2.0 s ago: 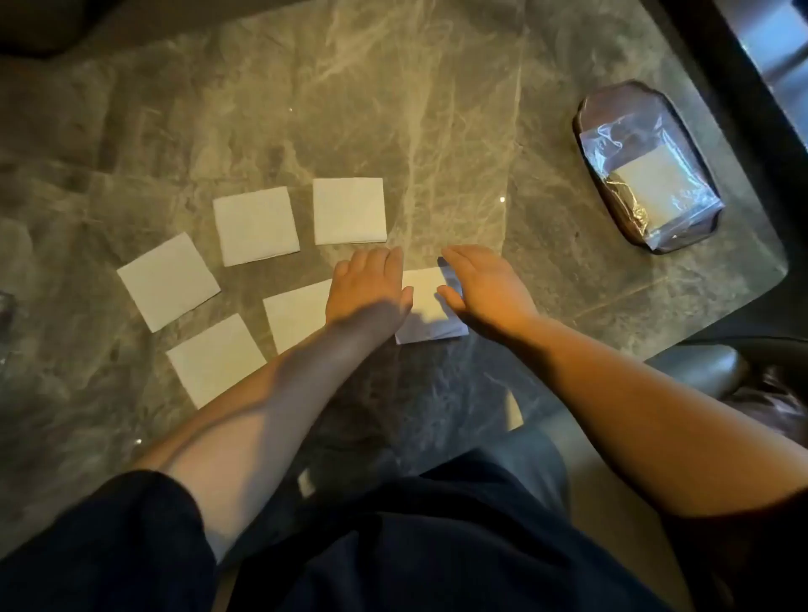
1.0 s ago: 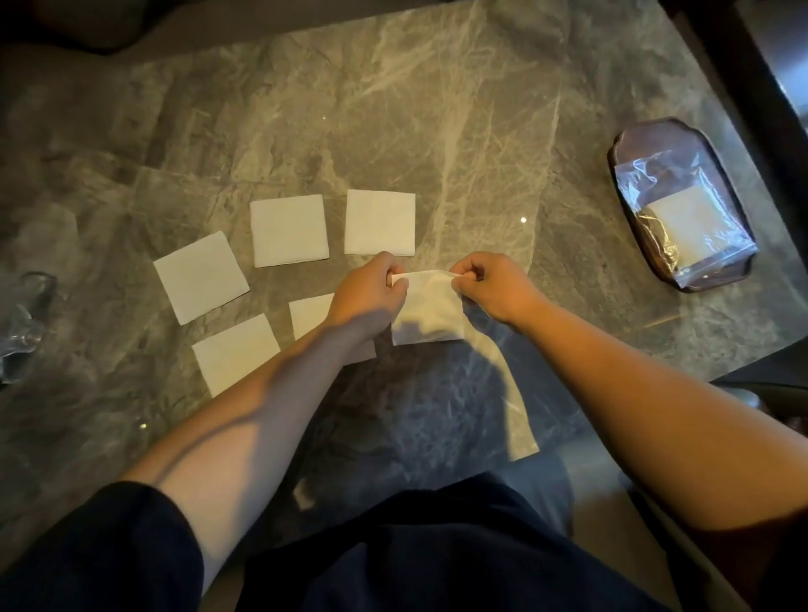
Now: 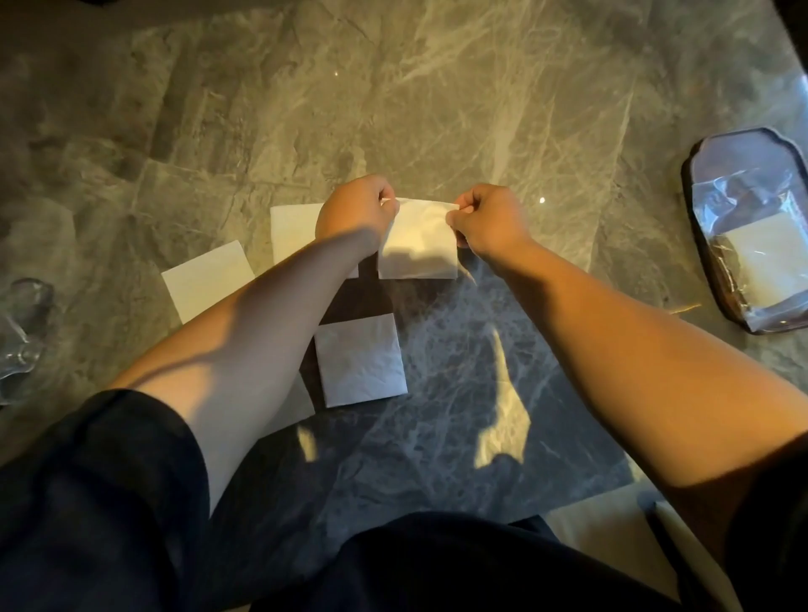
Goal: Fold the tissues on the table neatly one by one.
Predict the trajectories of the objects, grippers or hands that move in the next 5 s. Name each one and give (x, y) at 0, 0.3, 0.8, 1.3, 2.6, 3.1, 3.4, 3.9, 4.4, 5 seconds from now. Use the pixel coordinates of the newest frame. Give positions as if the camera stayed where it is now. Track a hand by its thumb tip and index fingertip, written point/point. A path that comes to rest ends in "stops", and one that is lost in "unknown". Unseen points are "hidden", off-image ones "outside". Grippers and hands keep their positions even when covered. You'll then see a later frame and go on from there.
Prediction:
white folded tissue: (418, 240) (417, 238) (419, 237) (413, 244) (366, 333) (360, 369) (359, 366) (355, 359) (357, 359) (345, 330)
left hand: (390, 197)/(391, 205) (396, 200)/(392, 197) (395, 196)/(394, 190) (390, 200)/(393, 199) (328, 310)/(314, 332) (324, 340)/(313, 355) (323, 337)/(315, 346) (322, 330)/(314, 337) (326, 333)/(314, 314) (318, 316)/(322, 307)
right hand: (455, 218)/(456, 216) (459, 219)/(454, 209) (471, 215)/(456, 211) (462, 224)/(447, 222) (397, 317)/(404, 323) (396, 355)/(403, 359) (398, 350)/(402, 355) (395, 344)/(397, 349) (390, 323)/(376, 304) (368, 305)/(367, 291)

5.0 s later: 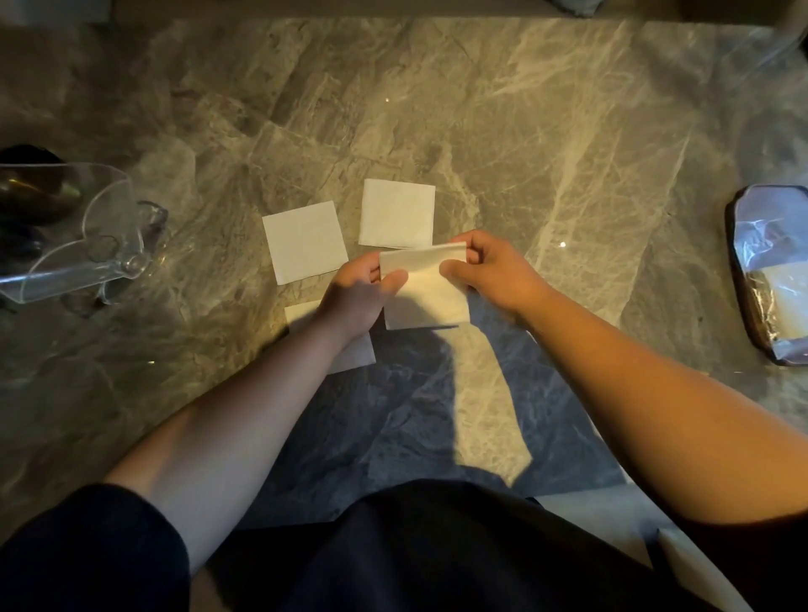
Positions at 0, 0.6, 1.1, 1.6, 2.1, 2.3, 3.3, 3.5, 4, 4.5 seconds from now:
white folded tissue: (424, 286) (402, 208) (399, 209) (395, 215) (402, 214) (407, 201) (330, 331) (328, 332) stops
left hand: (404, 270)/(408, 263) (371, 196)/(368, 202) (369, 193)/(366, 197) (367, 193)/(357, 185) (385, 197)/(376, 176) (385, 190)/(388, 196) (295, 327)/(287, 349) (294, 327)/(287, 346) (295, 329)/(282, 327) (300, 333)/(284, 321)
right hand: (445, 270)/(446, 258) (429, 213)/(439, 214) (426, 211)/(429, 209) (421, 195)/(424, 174) (429, 197)/(426, 192) (429, 190)/(430, 179) (358, 309)/(366, 305) (355, 310)/(363, 306) (344, 299)/(351, 278) (348, 312)/(346, 310)

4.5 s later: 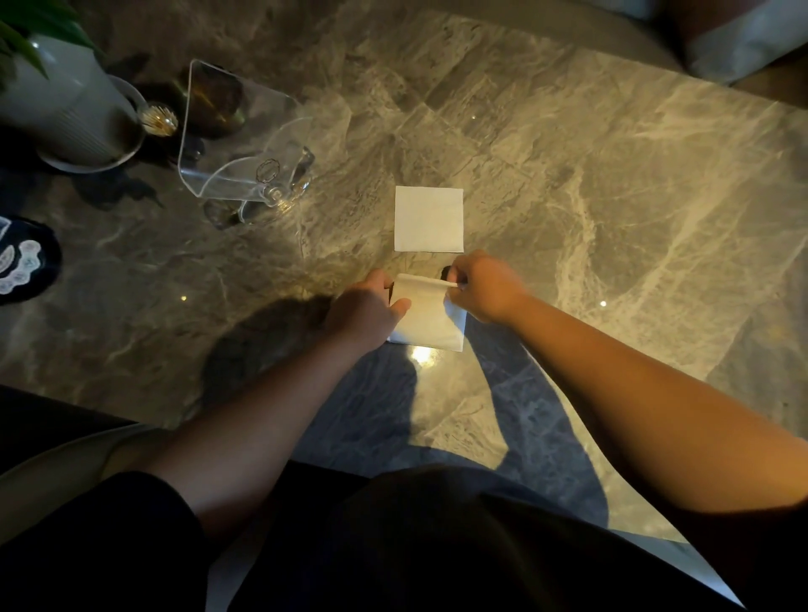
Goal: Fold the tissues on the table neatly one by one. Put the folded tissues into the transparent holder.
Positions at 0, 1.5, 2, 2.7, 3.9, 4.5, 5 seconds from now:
white folded tissue: (428, 312) (429, 212) (430, 216) (434, 219) (490, 232) (487, 258) (486, 257)
left hand: (406, 299)/(390, 285) (400, 204)/(399, 216) (402, 208)/(388, 210) (414, 222)/(394, 198) (471, 222)/(478, 207) (460, 259)/(469, 252) (475, 267)/(469, 252)
right hand: (453, 294)/(453, 291) (466, 212)/(466, 219) (463, 192)/(471, 174) (460, 195)/(456, 191) (523, 213)/(507, 212) (507, 270)/(504, 257) (490, 274)/(498, 258)

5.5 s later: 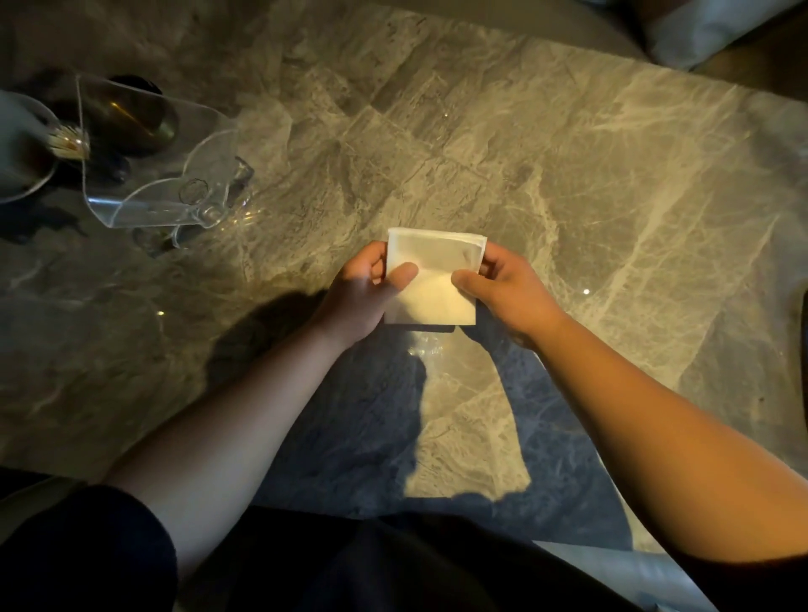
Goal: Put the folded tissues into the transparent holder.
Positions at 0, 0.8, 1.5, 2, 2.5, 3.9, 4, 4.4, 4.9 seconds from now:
white folded tissue: (433, 278) (315, 216) (105, 111) (109, 110) (151, 154) (164, 166) stops
left hand: (416, 268)/(412, 261) (255, 232)/(269, 248) (35, 146)/(49, 141) (39, 150)/(48, 146) (103, 188)/(106, 189) (85, 180)/(94, 181) (78, 179)/(86, 180) (109, 232)/(122, 229) (311, 327)/(281, 257)
right hand: (456, 278)/(449, 253) (356, 203)/(348, 196) (173, 96)/(178, 86) (166, 85)/(178, 81) (197, 122)/(201, 117) (212, 120)/(237, 132) (211, 110)/(243, 128) (250, 189)/(260, 158) (367, 318)/(392, 259)

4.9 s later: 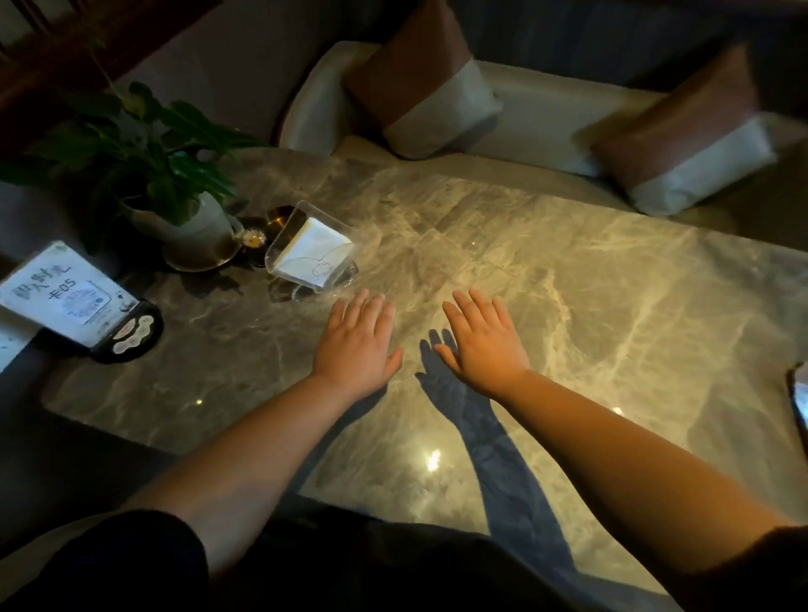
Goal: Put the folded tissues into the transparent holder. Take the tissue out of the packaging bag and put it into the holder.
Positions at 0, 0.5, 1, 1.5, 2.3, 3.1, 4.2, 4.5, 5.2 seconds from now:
left hand: (400, 349)/(386, 303) (547, 386)/(544, 331) (730, 447)/(726, 396) outside outside outside outside outside outside
right hand: (439, 344)/(454, 311) (599, 399)/(627, 362) (778, 489)/outside outside outside outside outside outside outside

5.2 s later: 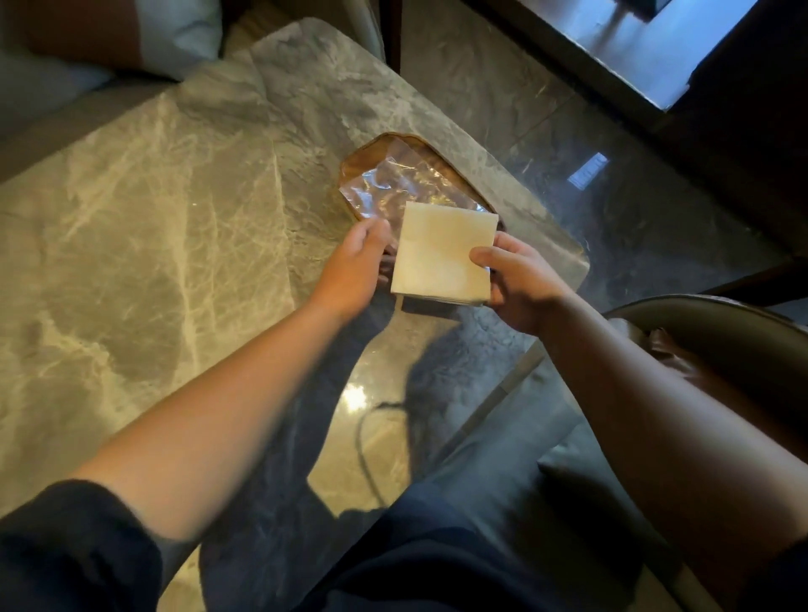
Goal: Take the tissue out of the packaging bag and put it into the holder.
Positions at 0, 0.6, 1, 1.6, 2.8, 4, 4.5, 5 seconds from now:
stack of white tissues: (444, 252) (192, 353) (61, 467) (58, 514) outside outside outside outside
left hand: (386, 223)/(399, 227) (150, 375)/(148, 356) (11, 526)/outside (4, 571)/outside outside outside outside outside
right hand: (473, 260)/(459, 245) (201, 357)/(180, 334) (88, 468)/(57, 466) (55, 528)/(25, 514) outside outside outside outside

